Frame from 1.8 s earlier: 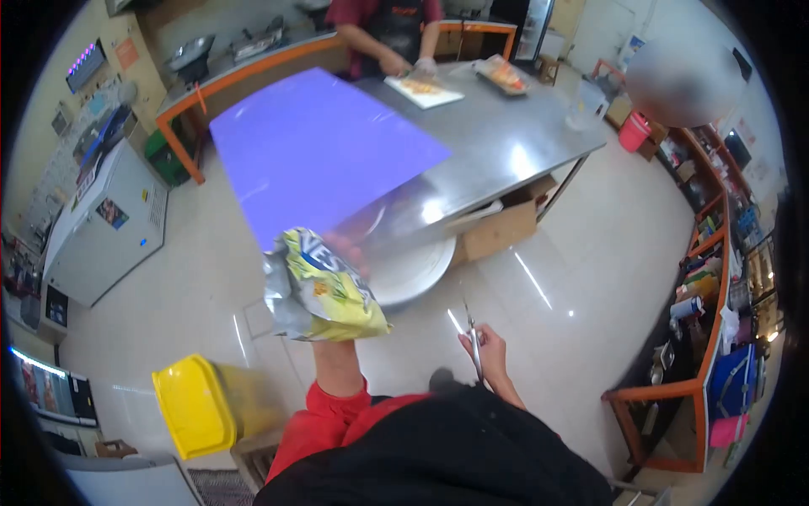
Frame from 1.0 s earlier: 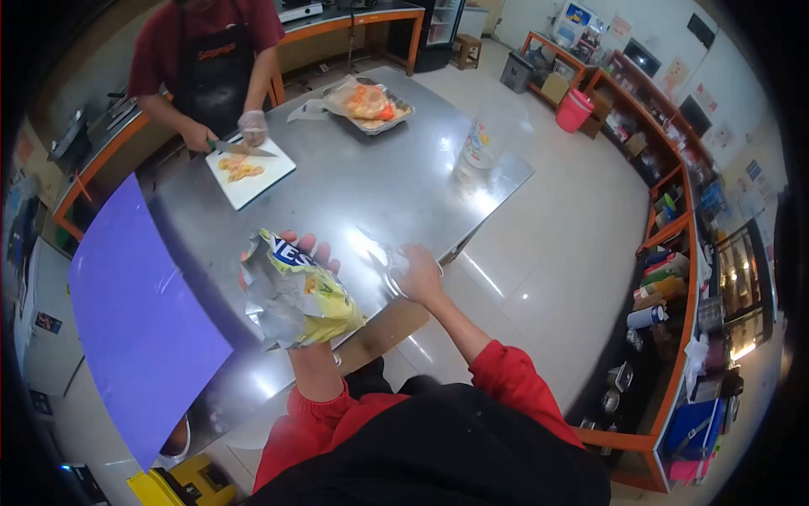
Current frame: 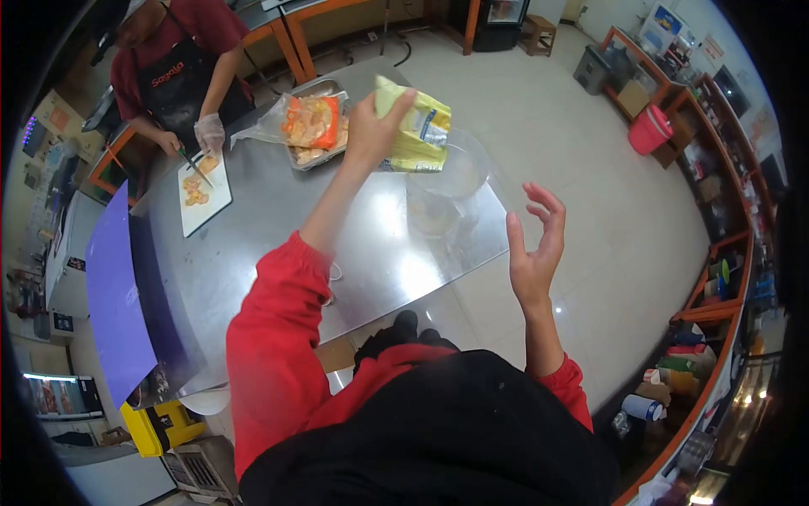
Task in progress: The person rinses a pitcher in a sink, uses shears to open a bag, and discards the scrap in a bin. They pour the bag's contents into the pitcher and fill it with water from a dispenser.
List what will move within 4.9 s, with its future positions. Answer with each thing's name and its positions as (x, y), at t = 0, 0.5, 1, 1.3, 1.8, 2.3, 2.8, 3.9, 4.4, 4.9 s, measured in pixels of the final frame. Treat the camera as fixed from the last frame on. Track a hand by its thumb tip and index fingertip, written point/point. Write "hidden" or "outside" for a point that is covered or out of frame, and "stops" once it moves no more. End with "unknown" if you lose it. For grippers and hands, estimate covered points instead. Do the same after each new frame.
yellow foil drink powder bag: (415, 130) (441, 153) (468, 150) (467, 153) (458, 163) (448, 154) (463, 143) (148, 454) (120, 450) (116, 422)
left hand: (414, 95)/(405, 103) (478, 173)/(468, 151) (477, 175)/(457, 133) (458, 173)/(440, 138) (433, 165)/(437, 144) (416, 138)/(403, 68) (245, 276)/(214, 263) (392, 494)/(403, 492) (244, 480)/(256, 482) (180, 467)/(192, 464)
right hand: (512, 217)/(534, 189) (477, 149)/(483, 132) (492, 141)/(493, 141) (488, 147)/(494, 141) (472, 162)/(471, 149) (478, 155)/(479, 143) (494, 164)/(497, 150) (166, 468)/(156, 449) (127, 454)/(126, 446) (122, 427)/(124, 426)

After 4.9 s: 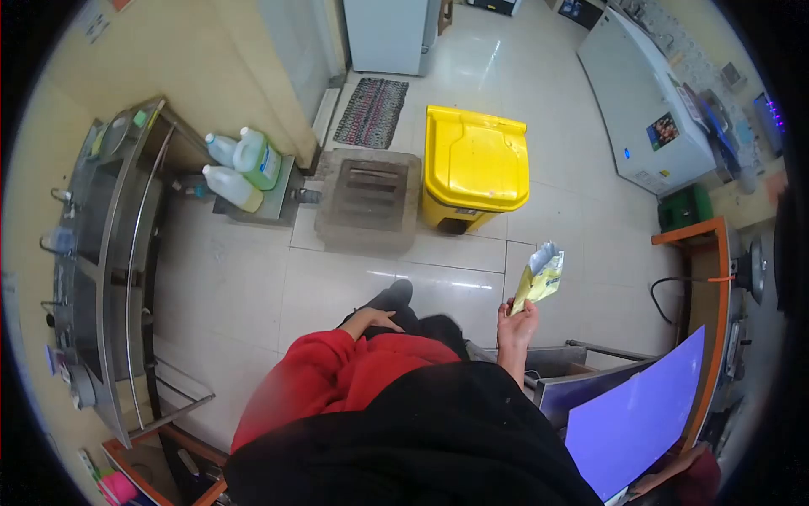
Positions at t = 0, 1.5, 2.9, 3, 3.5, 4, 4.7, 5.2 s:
left hand: (403, 333)/(395, 314) (400, 343)/(396, 345) outside outside outside outside outside outside
right hand: (528, 301)/(524, 292) (429, 261)/(427, 253) outside outside outside outside unknown

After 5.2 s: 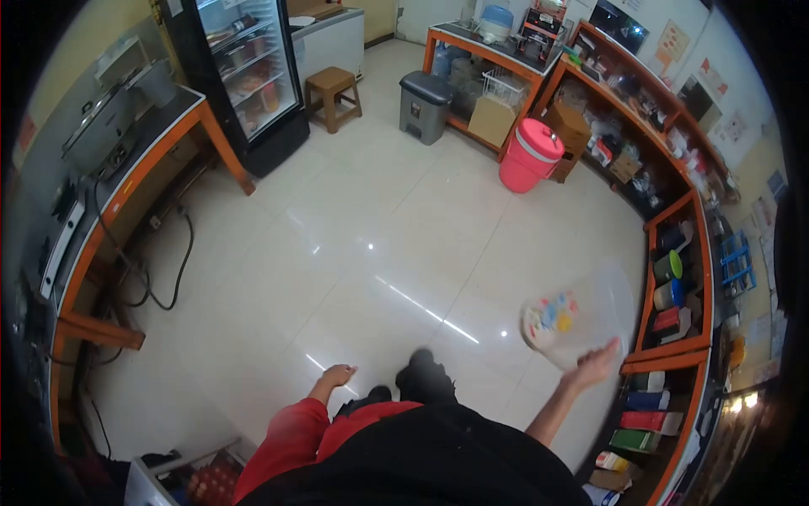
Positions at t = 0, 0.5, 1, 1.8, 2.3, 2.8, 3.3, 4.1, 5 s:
clear plastic pitcher: (575, 319) (510, 114) (450, 32) outside outside outside outside outside (501, 1)
left hand: (357, 367)/(350, 371) (361, 232)/(360, 236) (331, 173)/(329, 179) (341, 76)/(341, 79) (362, 44)/(362, 47) (399, 21)/(400, 24) (432, 3)/(433, 6) (494, 2)/(501, 1) (497, 1)/(506, 3)
right hand: (613, 339)/(602, 335) (535, 120)/(529, 127) (468, 38)/(463, 43) outside outside outside outside (499, 3)/(496, 4) (502, 3)/(501, 7)

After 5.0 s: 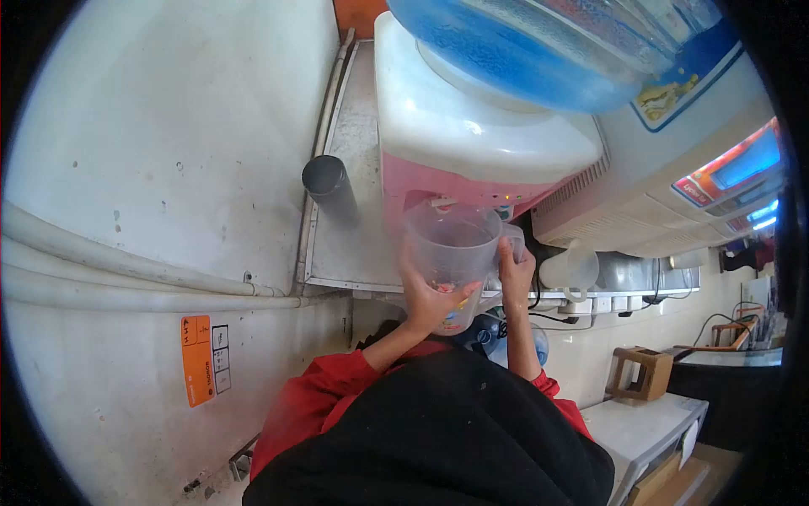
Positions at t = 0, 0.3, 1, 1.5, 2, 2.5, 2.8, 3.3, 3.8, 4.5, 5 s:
clear plastic pitcher: (451, 263) (451, 262) (451, 262) (449, 262) (450, 261) (447, 263) (446, 268) (474, 286) (498, 266) stops
left hand: (475, 285)/(411, 237) (471, 283)/(408, 240) (470, 283)/(408, 240) (469, 283)/(407, 238) (468, 282)/(406, 239) (467, 285)/(406, 238) (467, 290)/(407, 245) (483, 314)/(436, 263) (514, 281)/(465, 233) (518, 285)/(466, 234) (515, 282)/(472, 236)
right hand: (502, 239)/(497, 245) (498, 239)/(494, 243) (498, 239)/(494, 244) (497, 239)/(494, 245) (498, 239)/(494, 243) (497, 240)/(493, 245) (497, 247)/(493, 252) (519, 279)/(514, 283) (547, 243)/(537, 249) (551, 244)/(546, 246) (551, 244)/(545, 246)

